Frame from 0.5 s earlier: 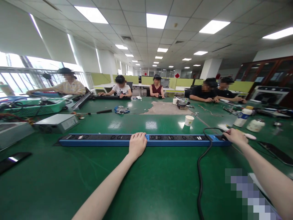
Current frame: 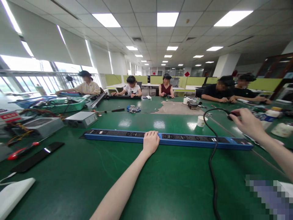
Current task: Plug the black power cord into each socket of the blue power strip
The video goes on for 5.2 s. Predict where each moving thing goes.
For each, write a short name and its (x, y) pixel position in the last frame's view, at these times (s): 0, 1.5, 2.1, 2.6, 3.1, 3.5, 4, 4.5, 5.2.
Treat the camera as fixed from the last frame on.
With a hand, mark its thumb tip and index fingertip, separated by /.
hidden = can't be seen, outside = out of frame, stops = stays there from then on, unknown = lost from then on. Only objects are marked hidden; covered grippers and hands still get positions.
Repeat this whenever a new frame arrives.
black power cord: (214, 152) (146, 167) (148, 168) (147, 169) (150, 163) (153, 156) (162, 158) (146, 159) (147, 159)
left hand: (158, 136)/(160, 133) (111, 129)/(108, 131) (112, 131)/(107, 132) (111, 131)/(107, 132) (114, 126)/(111, 124) (118, 129)/(121, 129) (117, 130)/(114, 129) (118, 128)/(113, 128) (120, 128)/(115, 128)
right hand: (227, 115)/(228, 112) (202, 137)/(199, 136) stops

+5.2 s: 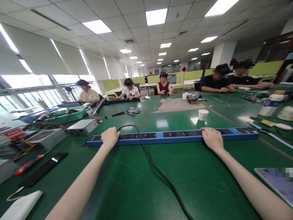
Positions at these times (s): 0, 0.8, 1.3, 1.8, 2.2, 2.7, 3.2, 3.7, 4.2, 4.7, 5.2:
black power cord: (151, 159) (149, 159) (149, 158) (149, 157) (148, 157) (154, 153) (153, 156) (154, 156) (154, 154) (165, 152) (167, 153)
left hand: (120, 131)/(115, 132) (118, 133)/(116, 134) (118, 133)/(116, 133) (118, 132)/(116, 133) (117, 133)/(116, 133) (121, 127)/(118, 127) (123, 130)/(120, 132) (125, 131)/(121, 133) (123, 126)/(120, 128) (134, 130)/(135, 126) (135, 131)/(134, 130)

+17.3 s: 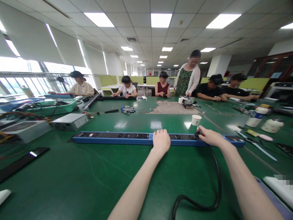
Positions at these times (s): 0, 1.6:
black power cord: (220, 186) (214, 173)
left hand: (168, 135)/(167, 135) (161, 136)/(162, 133)
right hand: (200, 135)/(199, 133) (202, 129)/(204, 130)

